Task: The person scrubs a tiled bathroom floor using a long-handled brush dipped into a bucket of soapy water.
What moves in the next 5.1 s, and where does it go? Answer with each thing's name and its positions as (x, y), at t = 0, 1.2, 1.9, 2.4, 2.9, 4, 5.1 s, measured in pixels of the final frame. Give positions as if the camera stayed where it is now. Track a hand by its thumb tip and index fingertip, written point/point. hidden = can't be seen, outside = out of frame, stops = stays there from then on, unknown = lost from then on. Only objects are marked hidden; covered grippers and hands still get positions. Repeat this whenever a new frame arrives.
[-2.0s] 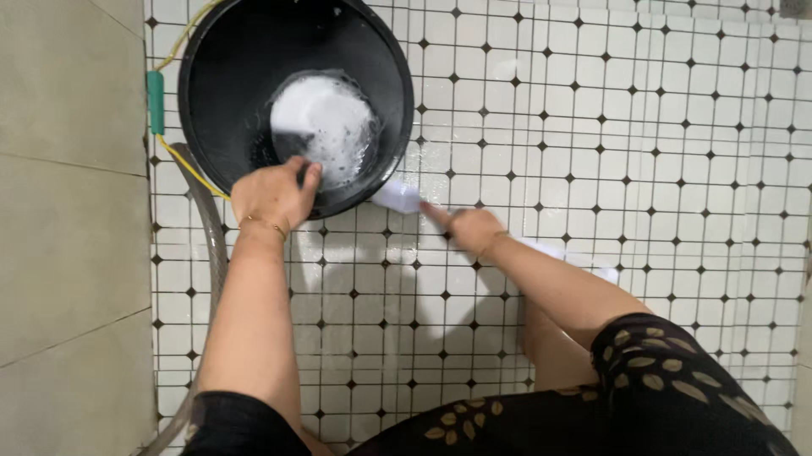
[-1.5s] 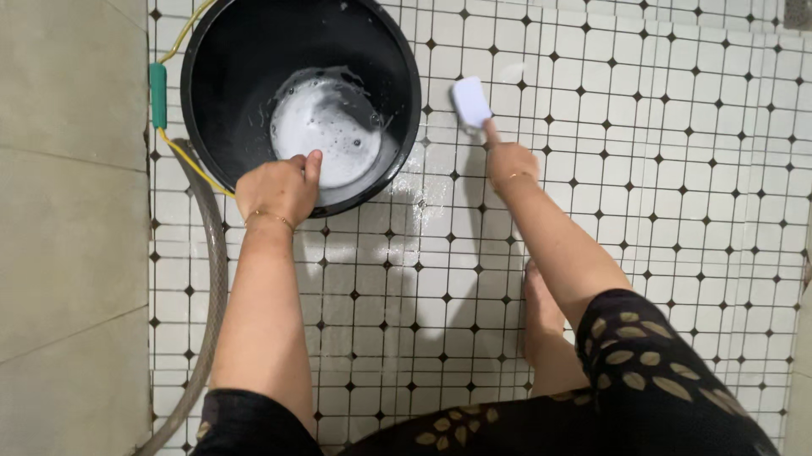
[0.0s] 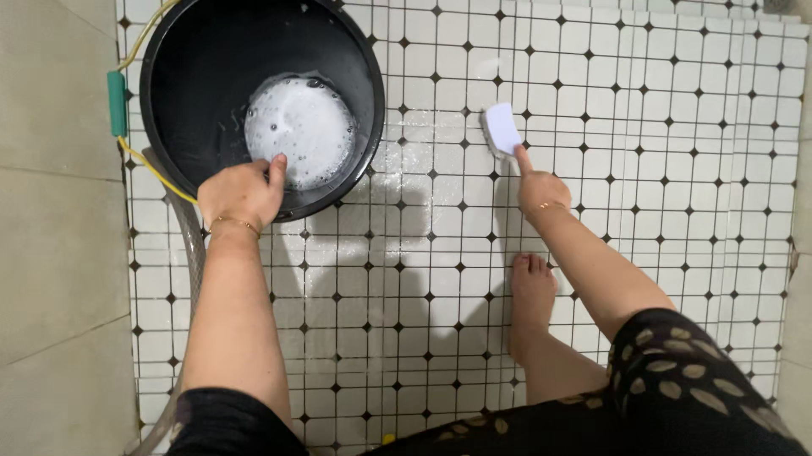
black bucket with yellow handle: (261, 104) (244, 101) (225, 64) (261, 113) stops
white long-handled scrub brush: (505, 138) (499, 150) (448, 201) (434, 229) (481, 195) (485, 179) (512, 213)
left hand: (279, 158)/(272, 175) (267, 154)/(258, 175) (277, 186)/(263, 167) (287, 387)/(269, 368) (338, 358)/(316, 343) (338, 343)/(316, 322) (365, 345)/(354, 319)
right hand: (524, 196)/(523, 191) (527, 199)/(530, 193) (485, 228)/(484, 220) (486, 245)/(465, 226) (497, 229)/(497, 222) (473, 228)/(475, 209) (539, 266)/(528, 249)

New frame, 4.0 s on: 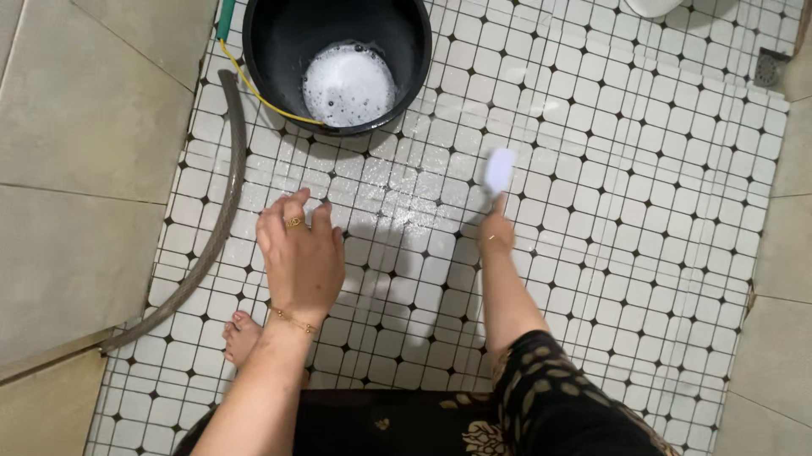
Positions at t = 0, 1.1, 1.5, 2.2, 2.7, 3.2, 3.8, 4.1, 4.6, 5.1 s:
white long-handled scrub brush: (497, 179) (514, 214) (493, 216) (426, 234) (457, 262) (524, 254) (633, 262) (495, 217) (459, 203) (561, 166)
left hand: (336, 230)/(323, 205) (356, 241)/(353, 217) (365, 246)/(361, 218) (384, 250)/(380, 220) (455, 261)/(453, 236) (446, 272)/(446, 244) (437, 279)/(438, 250) (442, 275)/(442, 247) (440, 273)/(439, 244) (431, 273)/(427, 243)
right hand: (476, 220)/(482, 204) (527, 267)/(521, 250) (513, 268)/(510, 243) (463, 281)/(449, 253) (497, 293)/(502, 298) (539, 307)/(539, 287) (606, 303)/(640, 281) (533, 269)/(533, 266) (490, 244)/(491, 231) (554, 215)/(575, 206)

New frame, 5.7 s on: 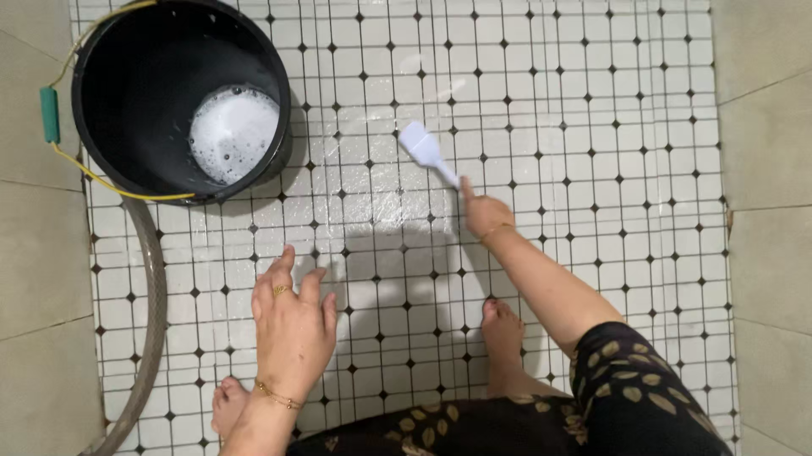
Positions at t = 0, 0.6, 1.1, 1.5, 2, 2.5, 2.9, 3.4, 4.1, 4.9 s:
white long-handled scrub brush: (428, 152) (435, 148) (432, 147) (510, 132) (432, 131) (420, 181) (481, 116) (434, 112) (411, 118) (364, 151)
left hand: (331, 299)/(320, 271) (340, 290)/(328, 264) (341, 289)/(331, 263) (343, 290)/(332, 261) (336, 287)/(323, 259) (329, 281)/(314, 255) (317, 286)/(301, 258) (313, 289)/(298, 259) (310, 281)/(294, 251) (314, 281)/(302, 252)
right hand: (480, 210)/(468, 179) (478, 197)/(472, 172) (480, 198)/(473, 173) (520, 194)/(528, 160) (455, 180)/(467, 184) (478, 253)/(461, 218) (487, 191)/(489, 190) (469, 184)/(468, 145) (443, 169)/(445, 147) (413, 192)/(416, 183)

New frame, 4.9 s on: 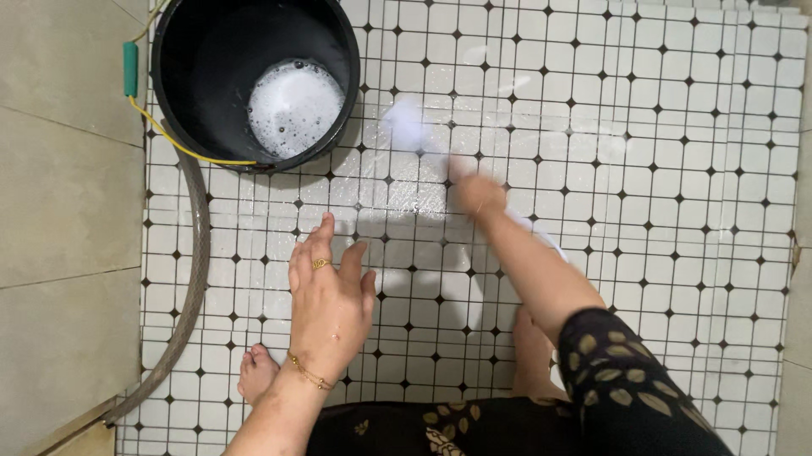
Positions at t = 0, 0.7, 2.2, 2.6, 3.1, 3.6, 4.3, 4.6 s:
white long-handled scrub brush: (414, 133) (481, 171) (499, 285) (536, 279) (549, 243) (439, 251) (432, 222) (453, 178)
left hand: (367, 275)/(358, 242) (373, 284)/(362, 253) (508, 388)/(501, 352) (503, 386)/(494, 352) (498, 391)/(488, 357) (498, 398)/(483, 361) (491, 331)/(476, 298) (456, 275)/(440, 242)
right hand: (459, 183)/(463, 174) (516, 257)/(517, 229) (563, 332)/(564, 321) (596, 326)/(595, 307) (601, 302)/(594, 270) (498, 295)/(485, 268) (490, 257)/(460, 221) (509, 209)/(485, 184)

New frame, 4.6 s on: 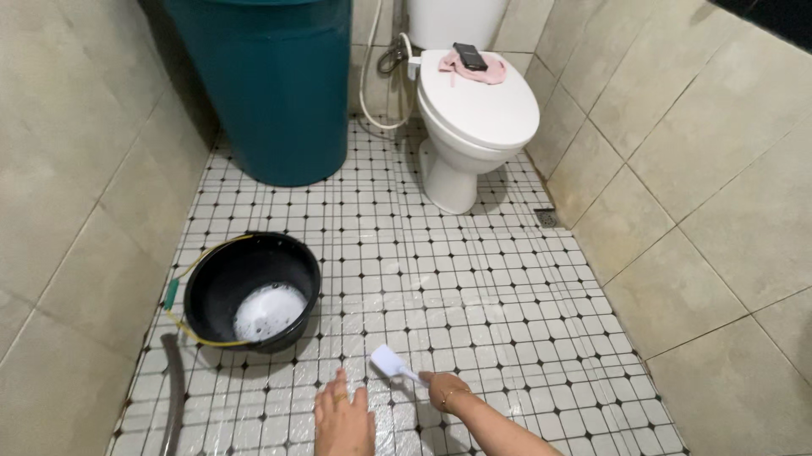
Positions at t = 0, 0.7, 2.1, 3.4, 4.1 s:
white long-handled scrub brush: (395, 366) (429, 318) (347, 416) (427, 331) outside
left hand: (372, 417)/(361, 387) (367, 400)/(357, 377) (335, 392)/(323, 367) (335, 383)/(327, 361) (336, 379)/(329, 356)
right hand: (441, 392)/(422, 374) (458, 352)/(451, 336) (411, 338)/(392, 311) (466, 387)/(469, 383) outside

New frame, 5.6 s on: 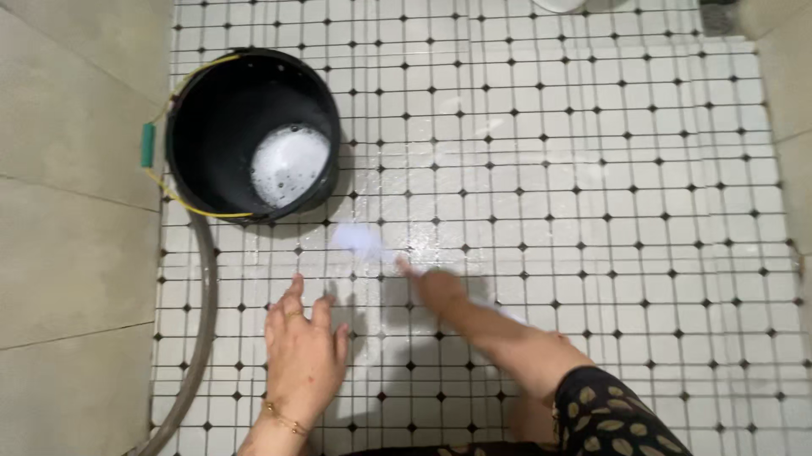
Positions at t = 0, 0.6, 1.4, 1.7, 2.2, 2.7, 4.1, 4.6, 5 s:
white long-handled scrub brush: (367, 243) (451, 150) (411, 175) (471, 163) (521, 228) (630, 216) (545, 197) (458, 229) (395, 328)
left hand: (342, 331)/(329, 295) (319, 320)/(304, 287) (342, 313)/(328, 284) (370, 312)/(357, 280) (420, 318)/(409, 285) (451, 336)/(440, 302) (512, 369)/(520, 346) (444, 348)/(439, 321) (311, 330)/(299, 302)
right hand: (430, 288)/(398, 260) (457, 214)/(470, 216) (463, 207)/(455, 188) (508, 203)/(508, 192) (567, 284)/(555, 260) (641, 278)/(640, 260) (576, 244)/(569, 214) (517, 272)/(517, 265) (463, 333)/(455, 323)

